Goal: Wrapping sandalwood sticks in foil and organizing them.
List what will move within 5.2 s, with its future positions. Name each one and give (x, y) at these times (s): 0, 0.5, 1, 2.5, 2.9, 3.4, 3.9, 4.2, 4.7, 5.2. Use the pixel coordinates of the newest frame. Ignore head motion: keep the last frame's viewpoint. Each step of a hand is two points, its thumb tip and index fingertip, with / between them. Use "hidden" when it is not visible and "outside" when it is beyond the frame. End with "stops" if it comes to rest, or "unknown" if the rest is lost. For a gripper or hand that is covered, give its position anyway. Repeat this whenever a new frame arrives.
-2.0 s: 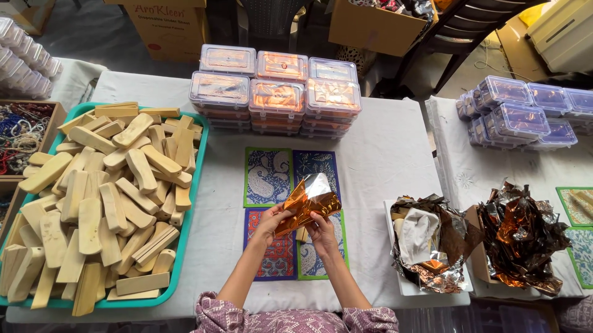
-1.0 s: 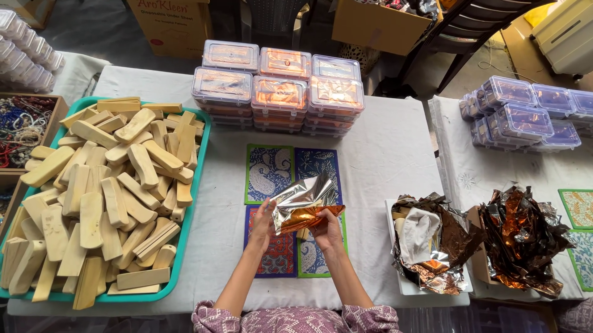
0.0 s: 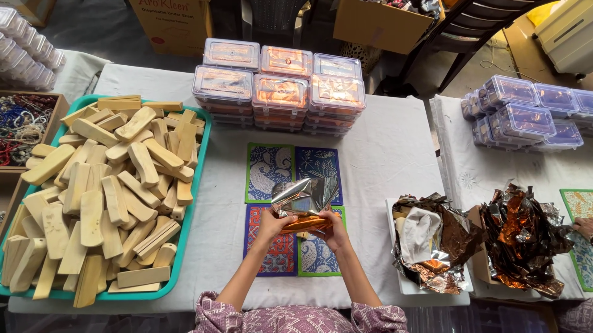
copper and silver foil sheet: (304, 204) (304, 222) (303, 217) (310, 218) (300, 222) (308, 213) (305, 227) (306, 222) (275, 201) (227, 179)
small bundle of sandalwood sticks: (303, 235) (303, 235) (303, 235) (303, 235) (303, 235) (303, 235) (303, 235) (303, 235) (303, 235) (273, 201)
left hand: (295, 217)/(292, 212) (292, 220)/(292, 213) (291, 224)/(289, 220) (301, 232)/(304, 213) (300, 224)/(300, 225) (301, 223)/(297, 216) (301, 241)/(301, 220) (303, 235)/(300, 216) (277, 215)/(269, 205) (225, 175)/(214, 174)
right hand: (321, 213)/(317, 213) (322, 216)/(318, 216) (328, 212)/(317, 212) (330, 208)/(318, 206) (310, 212)/(314, 203) (306, 214)/(309, 210) (316, 209)/(315, 200) (312, 208)/(310, 209) (314, 200)/(310, 198) (308, 205)/(306, 201)

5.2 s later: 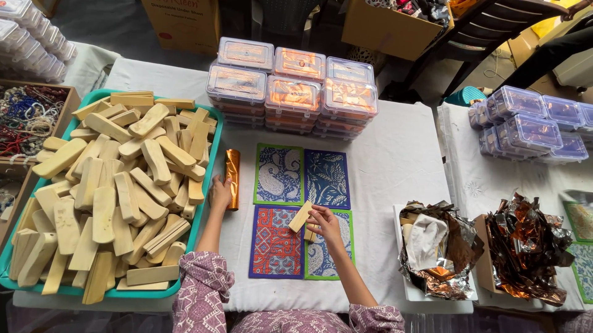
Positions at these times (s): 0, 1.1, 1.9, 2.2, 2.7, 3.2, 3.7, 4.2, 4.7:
small bundle of sandalwood sticks: (304, 220) (309, 217) (326, 229) (327, 231) (321, 231) (319, 223) (318, 219) (314, 219) (310, 220)
left hand: (230, 176)/(219, 174) (302, 221)/(296, 203) (314, 224)/(305, 214) (316, 230)/(308, 223) (313, 231)/(304, 221) (314, 226)/(294, 211) (308, 226)/(305, 207) (303, 225)/(300, 207) (300, 225)/(299, 207)
right hand: (314, 210)/(312, 206) (305, 227)/(320, 210) (321, 231)/(321, 215) (321, 233)/(322, 216) (318, 233)/(318, 217) (323, 225)/(324, 214) (322, 226)/(326, 213) (316, 224)/(313, 208) (313, 227)/(312, 211)

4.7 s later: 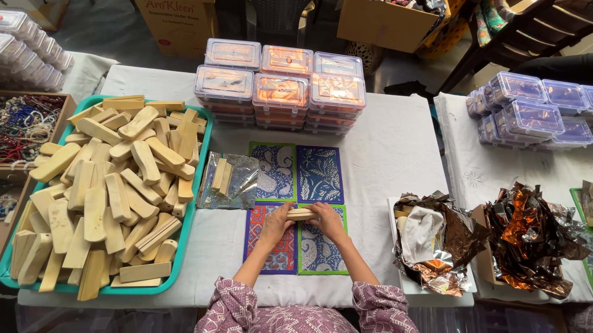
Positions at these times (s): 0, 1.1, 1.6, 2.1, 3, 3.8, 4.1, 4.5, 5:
copper and silver foil sheet: (229, 181) (229, 181) (227, 172) (228, 163) (287, 185) (289, 182) (287, 187) (290, 191) (290, 191)
small bundle of sandalwood sticks: (221, 176) (221, 176) (221, 169) (221, 170) (309, 210) (307, 211) (306, 210) (304, 214) (299, 217)
small bundle of sandalwood sticks: (300, 215) (316, 205) (357, 194) (364, 200) stops
left hand: (294, 222)/(292, 203) (255, 224)/(254, 220) (230, 181)/(222, 170) (229, 181)/(212, 165) (306, 220)/(302, 199) (306, 224)/(300, 201) (304, 237)/(301, 227) (280, 234)/(281, 227) (291, 230)/(286, 204)
right hand: (307, 223)/(305, 206) (323, 215)/(324, 200) (345, 197)/(368, 181) (253, 176)/(267, 164) (310, 225)/(323, 212) (316, 222)/(310, 202) (315, 221)/(308, 203) (314, 224)/(306, 207) (306, 226)/(302, 208)

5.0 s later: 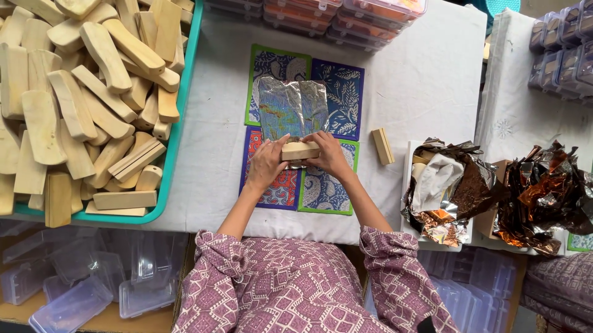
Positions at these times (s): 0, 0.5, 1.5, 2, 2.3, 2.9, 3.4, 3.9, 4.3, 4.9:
left hand: (288, 163)/(287, 134) (293, 172)/(290, 159) (288, 166)/(289, 163) (291, 156)/(288, 151) (285, 145)/(286, 139) (290, 147)/(295, 136) (288, 153)/(294, 129) (288, 149)/(291, 129) (291, 143)/(290, 123) (288, 141)/(283, 119)
right hand: (306, 161)/(304, 141) (305, 160)/(304, 139) (306, 159)/(305, 137) (302, 163)/(304, 141) (305, 158)/(307, 143) (304, 148)/(309, 124) (304, 153)/(304, 131) (302, 147)/(304, 130) (304, 135)/(303, 126) (301, 122)/(304, 117)

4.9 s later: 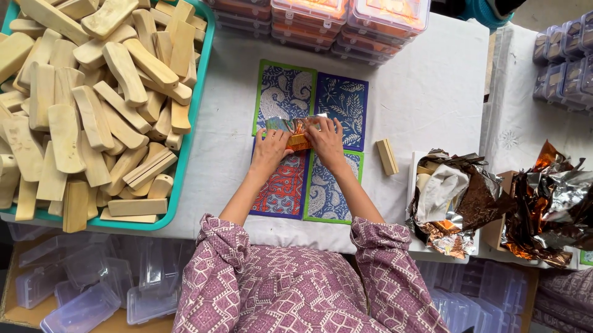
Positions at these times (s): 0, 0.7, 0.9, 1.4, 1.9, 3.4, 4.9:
copper and silver foil sheet: (297, 133) (296, 140) (296, 139) (298, 139) (307, 134) (302, 144) (282, 139)
left hand: (293, 152)/(288, 131) (289, 150)/(285, 135) (292, 154)/(285, 134) (290, 147)/(285, 136) (291, 141)/(297, 123) (303, 163)/(279, 138) (276, 164)/(264, 148)
right hand: (306, 133)/(309, 129) (301, 146)/(305, 132) (302, 142)/(305, 128) (307, 147)/(309, 132) (308, 140)/(313, 130) (311, 151)/(308, 147) (276, 152)/(278, 151)

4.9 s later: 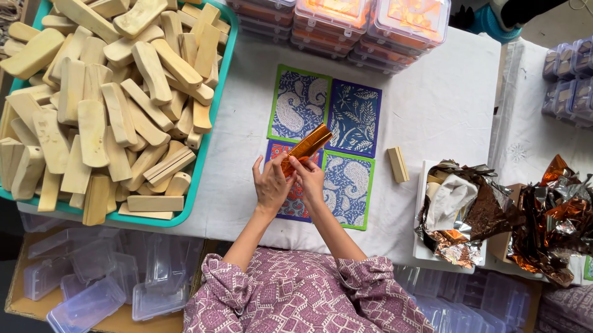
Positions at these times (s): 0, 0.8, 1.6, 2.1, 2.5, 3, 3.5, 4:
copper and silver foil sheet: (306, 149) (245, 84) (254, 99) stops
small bundle of sandalwood sticks: (398, 165) (398, 165) (382, 149) (392, 151) (389, 151) (332, 188) (321, 162) (329, 162)
left hand: (294, 171)/(284, 155) (251, 115)/(236, 96) (261, 148)/(231, 134) (291, 189)/(275, 176) (311, 201)/(302, 189) (327, 185)/(320, 167) (318, 164)/(314, 151) (318, 164)/(316, 149)
right hand: (294, 159)/(295, 158) (241, 100)/(260, 98) (377, 154)/(396, 145) (391, 163)/(403, 149) (383, 159)/(404, 144) (326, 201)/(331, 167) (326, 173)/(325, 152) (333, 173)/(340, 152)

